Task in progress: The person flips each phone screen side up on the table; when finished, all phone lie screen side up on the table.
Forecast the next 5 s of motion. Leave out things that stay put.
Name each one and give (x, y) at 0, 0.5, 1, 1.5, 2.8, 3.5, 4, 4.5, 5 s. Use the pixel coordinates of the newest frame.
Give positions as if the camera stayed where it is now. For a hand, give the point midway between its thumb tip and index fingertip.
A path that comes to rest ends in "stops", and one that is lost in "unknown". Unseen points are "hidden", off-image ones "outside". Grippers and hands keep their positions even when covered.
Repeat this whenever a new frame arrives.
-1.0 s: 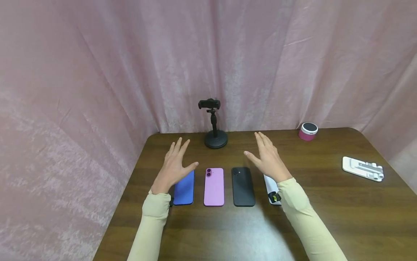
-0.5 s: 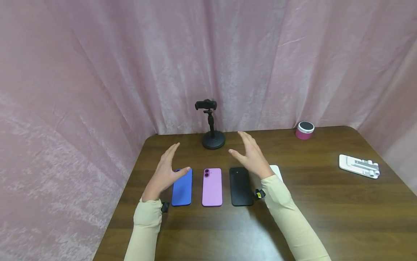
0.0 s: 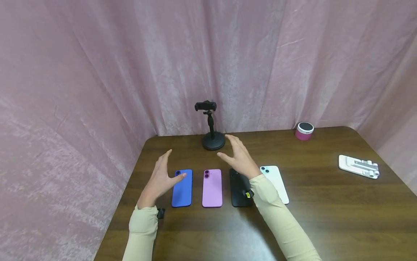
left hand: (177, 161) (178, 168) (174, 176) (175, 183) (182, 191) (182, 191) (181, 192) (182, 191) (181, 187)
right hand: (220, 144) (207, 148) (191, 157) (183, 167) (186, 176) (186, 174) (185, 170) (183, 169) (181, 169)

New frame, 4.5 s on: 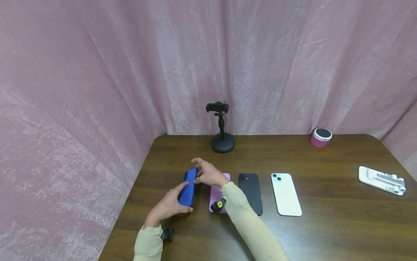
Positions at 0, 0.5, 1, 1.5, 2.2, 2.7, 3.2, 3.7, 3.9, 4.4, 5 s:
left hand: (189, 194) (188, 190) (186, 190) (184, 189) (181, 188) (181, 187) (180, 186) (180, 187) (179, 187) (180, 191) (181, 199)
right hand: (191, 171) (189, 172) (189, 171) (184, 172) (183, 174) (183, 174) (182, 175) (183, 179) (186, 181) (190, 182) (192, 182)

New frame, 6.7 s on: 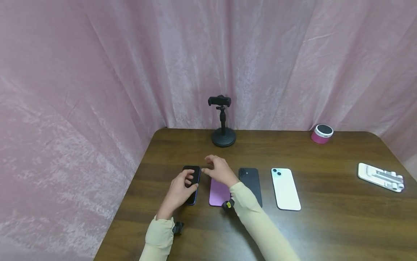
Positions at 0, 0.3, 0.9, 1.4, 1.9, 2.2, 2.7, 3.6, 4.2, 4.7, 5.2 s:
pink phone: (219, 189) (219, 189) (219, 189) (223, 188) (222, 187) (222, 188) (223, 187) (224, 187) (226, 187) (220, 183) (211, 184)
left hand: (195, 178) (208, 181) (214, 191) (213, 192) (212, 192) (212, 192) (212, 191) (213, 194) (219, 187) (216, 185) (212, 186)
right hand: (202, 164) (214, 165) (220, 171) (221, 173) (221, 174) (221, 174) (224, 170) (222, 167) (218, 166) (213, 167) (211, 168)

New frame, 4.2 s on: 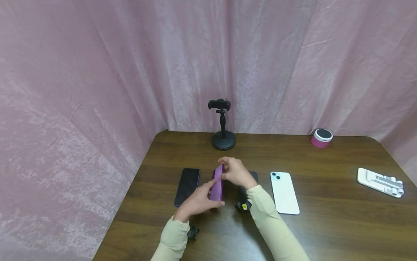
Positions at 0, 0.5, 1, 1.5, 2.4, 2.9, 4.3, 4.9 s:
left hand: (218, 189) (215, 187) (210, 188) (209, 188) (205, 192) (205, 192) (208, 192) (209, 193)
right hand: (217, 168) (212, 169) (210, 170) (210, 171) (216, 178) stops

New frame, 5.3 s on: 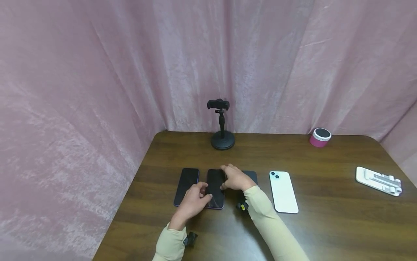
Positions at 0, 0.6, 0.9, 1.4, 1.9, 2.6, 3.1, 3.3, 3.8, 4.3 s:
black phone: (251, 179) (251, 179) (251, 179) (251, 179) (248, 193) (250, 194) (251, 191) (252, 190) (250, 190) (248, 190)
left hand: (208, 190) (227, 188) (236, 188) (243, 193) (242, 199) (240, 199) (240, 200) (240, 199) (240, 199) (244, 198)
right hand: (218, 177) (230, 169) (240, 169) (247, 174) (246, 175) (244, 174) (246, 172) (247, 171) stops

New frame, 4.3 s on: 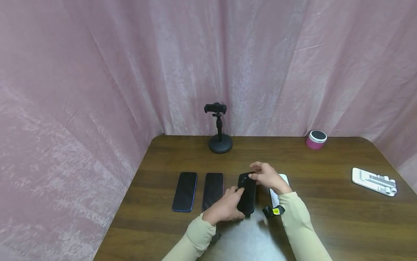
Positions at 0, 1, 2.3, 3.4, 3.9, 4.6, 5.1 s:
black phone: (246, 193) (242, 190) (237, 190) (241, 192) stops
left hand: (243, 201) (243, 193) (234, 190) (232, 195) (233, 197) (236, 193) (236, 192)
right hand: (247, 172) (240, 177) (233, 176) (235, 181) (239, 182) stops

